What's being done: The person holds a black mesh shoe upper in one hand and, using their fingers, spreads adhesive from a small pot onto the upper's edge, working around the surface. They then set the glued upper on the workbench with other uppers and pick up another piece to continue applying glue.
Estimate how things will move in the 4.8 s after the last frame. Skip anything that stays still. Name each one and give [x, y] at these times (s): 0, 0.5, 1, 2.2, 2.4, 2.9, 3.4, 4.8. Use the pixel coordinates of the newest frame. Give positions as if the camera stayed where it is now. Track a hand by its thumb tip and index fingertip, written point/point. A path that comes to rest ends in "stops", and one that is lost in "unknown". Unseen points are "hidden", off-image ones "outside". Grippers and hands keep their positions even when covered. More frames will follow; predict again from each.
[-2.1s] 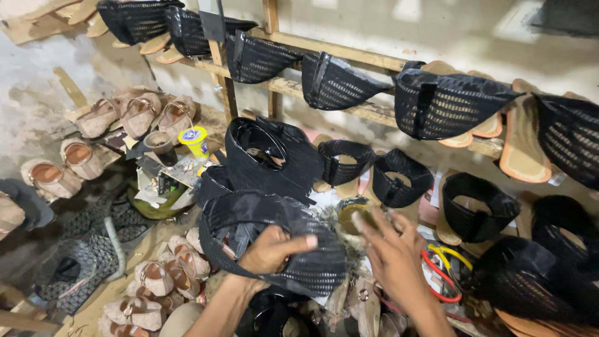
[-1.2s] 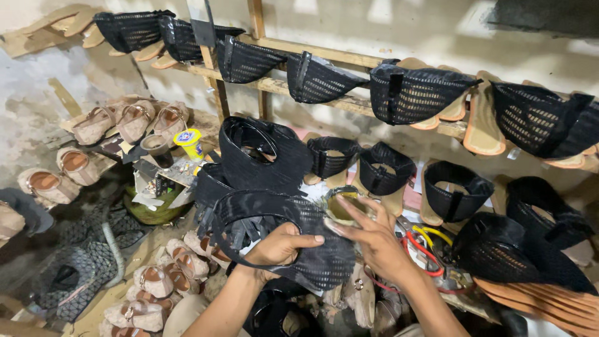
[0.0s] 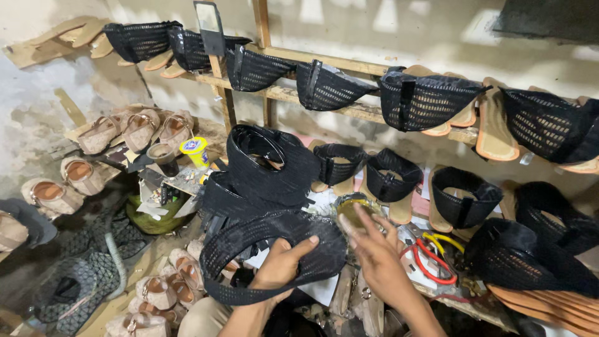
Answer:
black mesh shoe upper: [276, 251] [278, 248] [286, 254] [284, 257] [292, 258] [301, 255] [309, 259] [308, 234]
left hand: [314, 239]/[324, 238] [311, 226]/[322, 223] [316, 232]/[321, 229] [305, 232]/[306, 246] [310, 228]/[317, 235] [309, 235]/[309, 223] [321, 240]/[323, 227] [323, 232]/[314, 220]
right hand: [352, 247]/[344, 224] [368, 255]/[353, 225] [360, 239]/[364, 223] [365, 266]/[340, 232] [335, 247]/[351, 214] [360, 216]/[360, 209] [362, 247]/[342, 220] [364, 214]/[365, 213]

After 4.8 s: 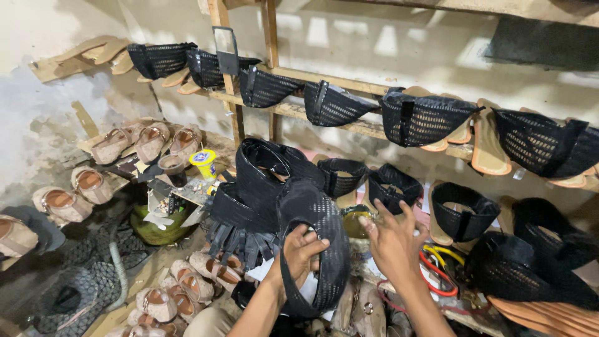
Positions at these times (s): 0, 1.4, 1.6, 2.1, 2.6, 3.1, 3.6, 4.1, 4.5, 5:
black mesh shoe upper: [313, 243] [322, 250] [318, 249] [295, 234] [306, 243] [321, 249] [291, 227] [311, 225] [300, 224] [310, 230]
left hand: [327, 241]/[319, 230] [321, 244]/[323, 232] [325, 243]/[313, 234] [312, 229]/[309, 226] [321, 246]/[314, 237] [327, 245]/[326, 233] [317, 243]/[322, 237] [325, 242]/[329, 238] [319, 242]/[321, 237] [324, 262]/[320, 240]
right hand: [366, 225]/[367, 224] [360, 263]/[340, 242] [365, 266]/[343, 241] [362, 257]/[361, 228] [368, 275]/[344, 254] [342, 274]/[360, 216] [360, 227]/[365, 223] [365, 263]/[341, 244] [370, 279]/[346, 259] [374, 270]/[343, 248]

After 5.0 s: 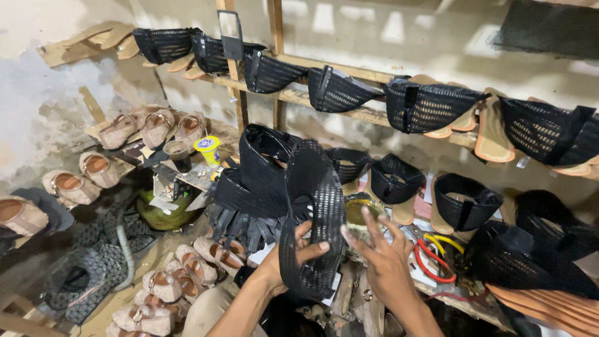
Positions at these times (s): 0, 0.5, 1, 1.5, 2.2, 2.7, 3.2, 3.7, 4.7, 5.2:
black mesh shoe upper: [312, 215] [301, 211] [286, 178] [92, 255] [166, 263] [204, 253] [193, 255] [187, 243] [177, 246] [175, 258]
left hand: [325, 247]/[322, 226] [330, 239]/[318, 213] [279, 220]/[280, 211] [95, 295]/[102, 288] [168, 271]/[170, 261] [193, 257]/[191, 250] [201, 259]/[197, 257] [207, 260]/[206, 262] [181, 258]/[177, 262] [176, 256]/[170, 257]
right hand: [375, 256]/[344, 234] [313, 288]/[394, 248] [290, 229]/[360, 189] [286, 207]/[297, 173] [294, 233]/[303, 189] [257, 273]/[273, 218] [234, 296]/[239, 247] [280, 232]/[312, 188] [303, 251]/[326, 198] [297, 256]/[318, 213]

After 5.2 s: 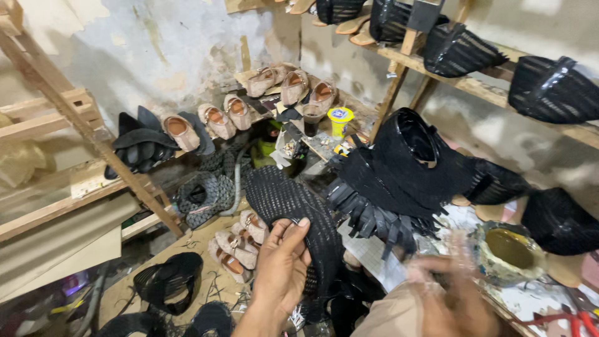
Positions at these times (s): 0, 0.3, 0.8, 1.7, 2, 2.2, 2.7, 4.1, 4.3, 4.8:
black mesh shoe upper: [299, 225] [324, 215] [382, 161] [491, 190] [502, 225] [509, 249] [482, 250] [481, 249] [481, 246] [495, 250]
left hand: [302, 223]/[295, 222] [325, 207]/[314, 207] [394, 163]/[384, 159] [500, 185]/[487, 180] [510, 226]/[490, 223] [512, 246]/[493, 243] [496, 257]/[479, 257] [507, 264]/[488, 257] [494, 257]/[484, 268] [513, 268]/[498, 291]
right hand: [416, 273]/[460, 239] [407, 248]/[443, 210] outside outside outside outside outside outside outside outside

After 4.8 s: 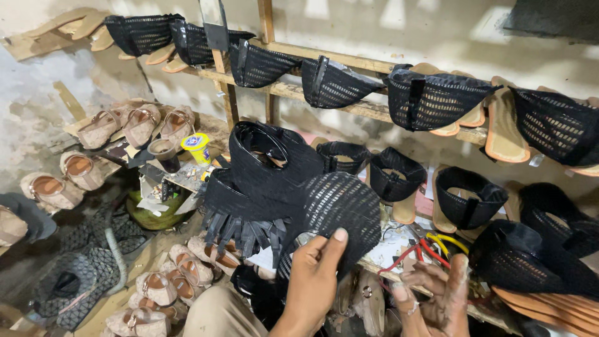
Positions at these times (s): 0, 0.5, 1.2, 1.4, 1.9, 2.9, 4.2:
black mesh shoe upper: [332, 225] [329, 237] [333, 243] [336, 243] [332, 240] [332, 239] [322, 235]
left hand: [347, 234]/[343, 258] [335, 235]/[335, 250] [351, 250]/[348, 271] [354, 253]/[349, 276] [342, 238]/[341, 250] [353, 246]/[347, 268] [338, 239]/[320, 235]
right hand: [402, 292]/[459, 261] [378, 295]/[450, 253] [372, 300]/[415, 260] [368, 301]/[403, 256] [418, 307]/[460, 257] [363, 279]/[382, 238] [372, 304]/[389, 270]

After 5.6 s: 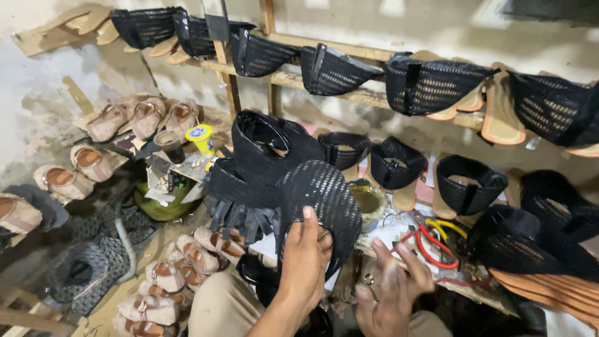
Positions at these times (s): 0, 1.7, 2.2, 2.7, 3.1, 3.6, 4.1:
black mesh shoe upper: [318, 215] outside outside outside outside hidden hidden
black mesh shoe upper: [273, 148] [273, 148] [273, 148] [273, 148] [273, 148] [274, 149] [262, 119]
left hand: [309, 212]/[320, 228] outside outside [151, 286]/[147, 273] [288, 190]/[290, 173] [236, 129]/[228, 109] [206, 103]/[201, 84]

